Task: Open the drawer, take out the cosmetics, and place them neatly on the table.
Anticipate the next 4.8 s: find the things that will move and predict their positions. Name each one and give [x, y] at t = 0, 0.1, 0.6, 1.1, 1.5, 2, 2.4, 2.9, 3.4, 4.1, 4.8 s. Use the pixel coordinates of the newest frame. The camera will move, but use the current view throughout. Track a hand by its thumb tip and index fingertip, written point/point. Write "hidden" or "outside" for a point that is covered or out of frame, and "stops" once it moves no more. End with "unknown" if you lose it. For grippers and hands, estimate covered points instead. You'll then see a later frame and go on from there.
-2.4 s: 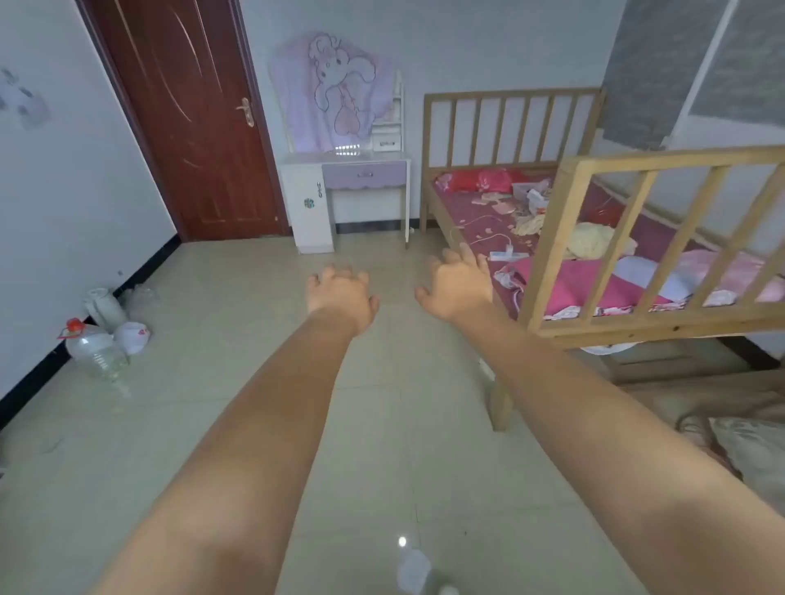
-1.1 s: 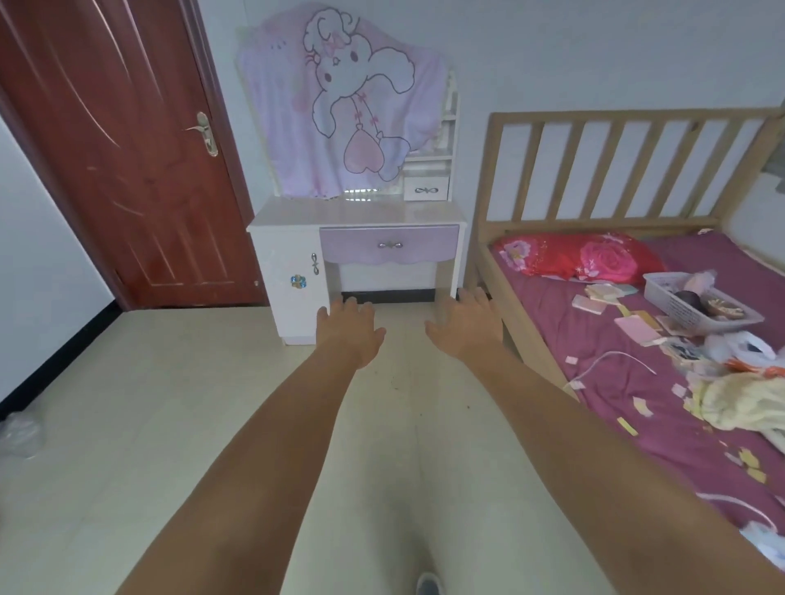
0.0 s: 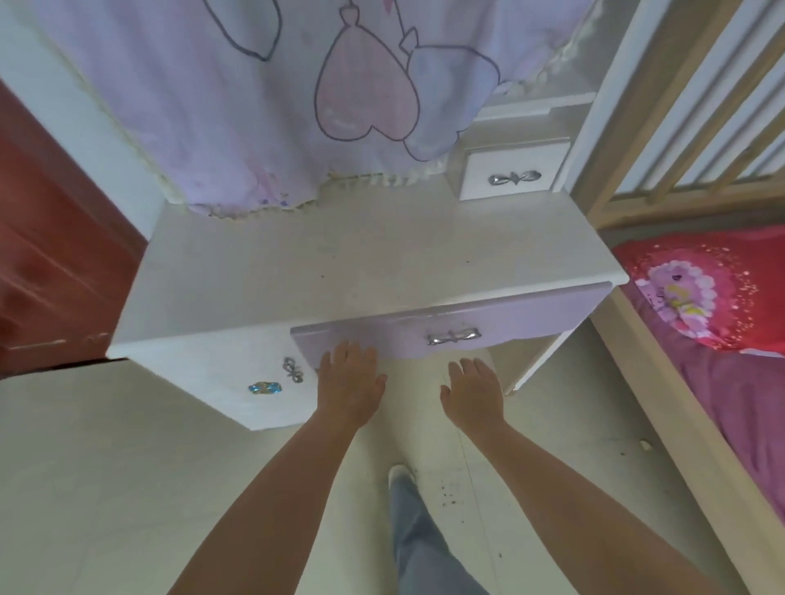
purple-fronted vanity drawer: [453, 326] [453, 326] [457, 325] [466, 356] [467, 367] [467, 375] [486, 397] stops
clear pastel eyeshadow palette: hidden hidden hidden [380, 320] [380, 320] [380, 320] [322, 317] [258, 313] [145, 308] [149, 321] [149, 321]
square mirrored compact with ring design: hidden hidden hidden [426, 330] [426, 330] [426, 330] [419, 344] [299, 300] [184, 298] [199, 305] [199, 305]
dark rectangular mirrored palette: hidden hidden hidden [390, 372] [390, 372] [390, 372] [390, 372] [390, 372] [390, 372] [390, 372] [373, 366]
left hand: [382, 369]/[369, 342] [375, 365]/[366, 332] [351, 338]/[360, 315] [348, 417]/[362, 393] [346, 435]/[364, 406] [387, 400]/[370, 396] [363, 398]/[362, 367] [264, 344]/[239, 322] [156, 329]/[162, 293] [329, 368]/[336, 368] [384, 373]/[374, 341]
right hand: [440, 423]/[454, 394] [440, 407]/[448, 375] [440, 372]/[442, 356] [460, 415]/[463, 393] [507, 422]/[501, 396] [453, 388]/[469, 391] [444, 392]/[427, 359] [312, 332]/[303, 303] [196, 320]/[193, 298] [385, 364]/[394, 364] [411, 360]/[437, 326]

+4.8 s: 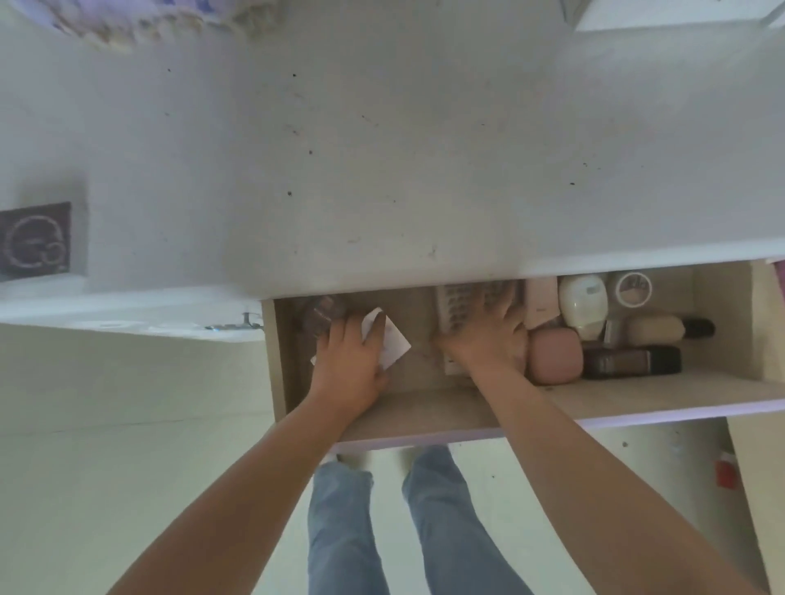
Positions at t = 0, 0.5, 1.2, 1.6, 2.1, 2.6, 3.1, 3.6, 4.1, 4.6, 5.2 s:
dark rectangular mirrored palette: [372, 342] [285, 361] [181, 293] [159, 242] [150, 231] [130, 232] stops
clear false eyelash tray: [472, 319] [379, 356] [303, 362] [287, 253] [267, 225] [275, 225] stops
nine-pan dark eyeshadow palette: [320, 317] [320, 317] [320, 317] [320, 317] [320, 317] [305, 312] [366, 340] [397, 220] [404, 223] [404, 211] [398, 224]
amber contour palette: hidden hidden hidden [397, 340] [397, 340] [451, 334] [458, 324] [527, 219] [491, 214] [492, 201] [508, 208]
rounded pink cushion compact: [554, 355] [554, 355] [554, 355] [554, 355] [554, 355] [554, 355] [554, 355] [554, 355] [554, 355] [554, 355] [541, 342]
left hand: [387, 359]/[375, 302] [270, 409]/[278, 335] [135, 368]/[150, 280] [161, 256]/[202, 199] [154, 264]/[184, 187] [327, 350]/[321, 300] [376, 360]/[361, 315] [397, 262]/[403, 203] [404, 248]/[413, 211] [413, 252]/[414, 181] [442, 361]/[438, 339]
right hand: [431, 335]/[479, 277] [378, 409]/[356, 316] [308, 429]/[270, 325] [291, 306]/[228, 222] [293, 278]/[216, 204] [448, 350]/[464, 314] [428, 345]/[469, 299] [516, 282]/[523, 198] [475, 251]/[466, 178] [474, 241]/[463, 158] [510, 348]/[556, 319]

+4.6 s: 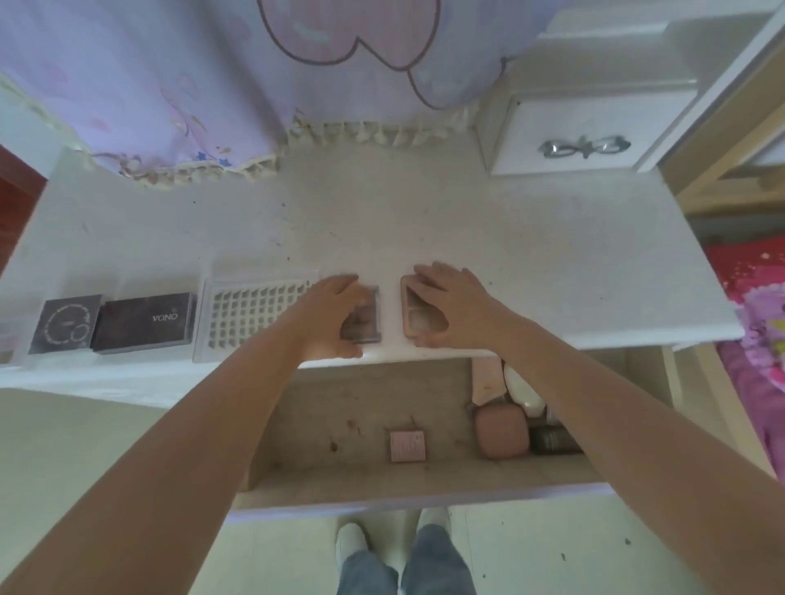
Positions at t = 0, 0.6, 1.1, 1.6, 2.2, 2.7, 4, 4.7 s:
small pink square blush: [407, 445] [415, 454] [435, 416] [506, 304] [486, 312] [486, 305] [480, 314] [480, 314]
rounded pink cushion compact: [502, 431] [490, 429] [517, 447] [579, 334] [568, 302] [548, 299] [555, 307] [555, 307]
peach cosmetic tube: [487, 380] [487, 380] [487, 380] [487, 380] [487, 380] [487, 380] [582, 370] [627, 302]
white oval cosmetic bottle: [524, 390] [524, 390] [524, 390] [524, 390] [524, 390] [524, 390] [669, 375] [683, 283]
left hand: [362, 346]/[367, 292] [401, 446]/[401, 425] [444, 426]/[428, 433] [482, 381]/[499, 331] [481, 372]/[492, 338] [486, 327]/[489, 292] [577, 403]/[568, 389] [640, 312]/[606, 314]
right hand: [411, 338]/[404, 275] [463, 434]/[507, 408] [497, 477]/[519, 419] [566, 370]/[593, 320] [560, 325]/[543, 257] [548, 332]/[537, 285] [659, 399]/[676, 363] [666, 281]/[699, 269]

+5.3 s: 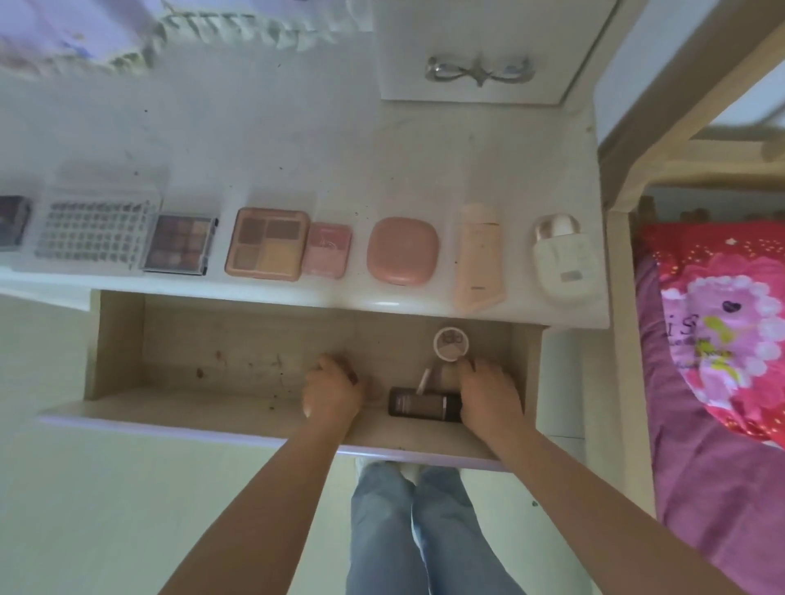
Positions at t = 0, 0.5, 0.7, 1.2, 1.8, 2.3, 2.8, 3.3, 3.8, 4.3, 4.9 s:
small brown square eyeshadow case: [344, 371] [345, 370] [379, 368] [459, 171] [479, 152] [468, 153] stops
beige foundation bottle with black cap: [460, 385] [458, 388] [486, 380] [568, 188] [526, 168] [531, 156] stops
tiny clear square case: [424, 380] [424, 380] [424, 380] [424, 380] [424, 380] [424, 380] [424, 380] [384, 383] [344, 302] [350, 155] [367, 135]
dark rectangular foundation bottle: [428, 405] [428, 405] [428, 405] [428, 405] [428, 405] [428, 405] [427, 404] [423, 415] [445, 344] [409, 160] [408, 160]
left hand: [368, 378]/[325, 365] [360, 381]/[337, 350] [389, 383]/[389, 321] [474, 191]/[446, 150] [498, 153]/[463, 135] [463, 150]/[451, 127] [402, 386]/[386, 364] [378, 382]/[374, 377] [332, 308]/[332, 286] [345, 149]/[331, 140] [351, 116]/[341, 114]
right hand: [465, 389]/[457, 356] [459, 395]/[457, 371] [482, 389]/[482, 361] [587, 189]/[581, 167] [528, 120]/[545, 118] [543, 105]/[557, 107] [442, 410]/[454, 388] [440, 426]/[450, 410] [433, 307]/[464, 271] [407, 92]/[428, 96] [415, 114]/[430, 91]

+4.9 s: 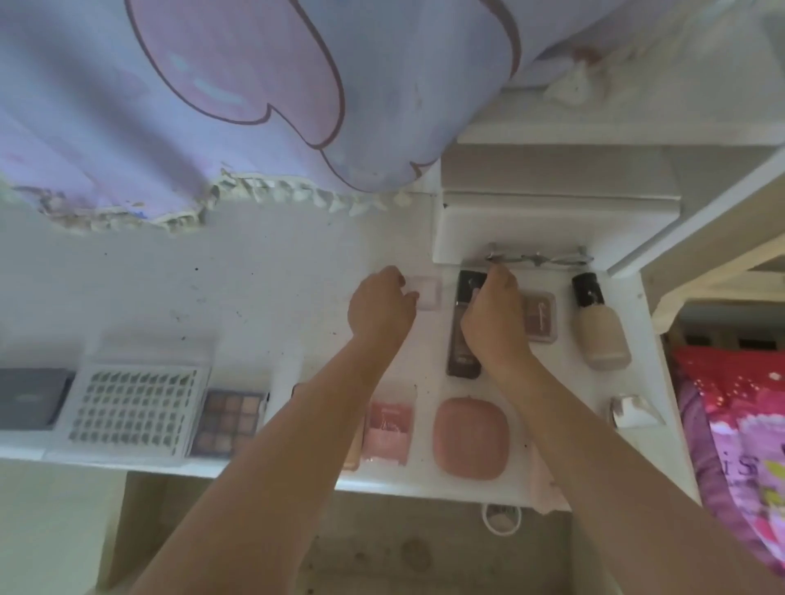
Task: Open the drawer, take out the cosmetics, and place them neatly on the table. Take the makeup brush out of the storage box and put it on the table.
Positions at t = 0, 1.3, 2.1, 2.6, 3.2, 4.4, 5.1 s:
purple-fronted vanity drawer: [356, 546] [340, 553] [348, 543] [356, 539] [361, 481] hidden hidden
tiny clear square case: [421, 293] [415, 324] [415, 324] [415, 324] [415, 324] hidden hidden
dark rectangular foundation bottle: [466, 325] [460, 373] [460, 373] [460, 373] [460, 373] hidden hidden
small round white jar: [500, 518] [402, 371] [403, 368] [403, 368] [403, 368] hidden hidden
left hand: [409, 283]/[396, 276] outside outside outside/[313, 538] [350, 520]/[324, 438] unknown
right hand: [478, 290]/[490, 264] [395, 389]/[399, 356] outside outside/[482, 570] [468, 520]/[485, 465] unknown

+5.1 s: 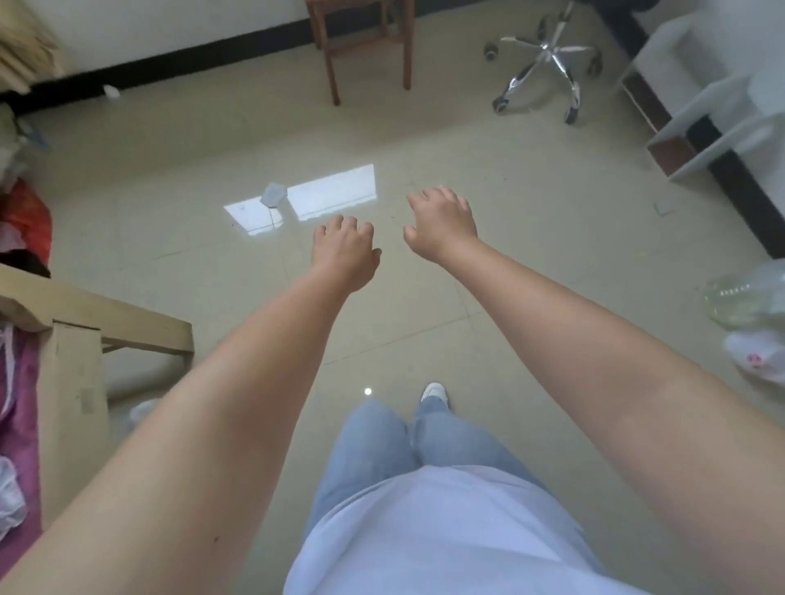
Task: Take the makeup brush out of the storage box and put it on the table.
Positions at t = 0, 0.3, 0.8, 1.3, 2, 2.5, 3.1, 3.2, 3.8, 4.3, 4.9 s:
left hand: [375, 248]/[358, 237] [348, 141]/[333, 138] outside outside outside outside outside outside outside outside outside
right hand: [412, 222]/[416, 205] [385, 120]/[387, 109] outside outside outside outside outside outside outside outside outside

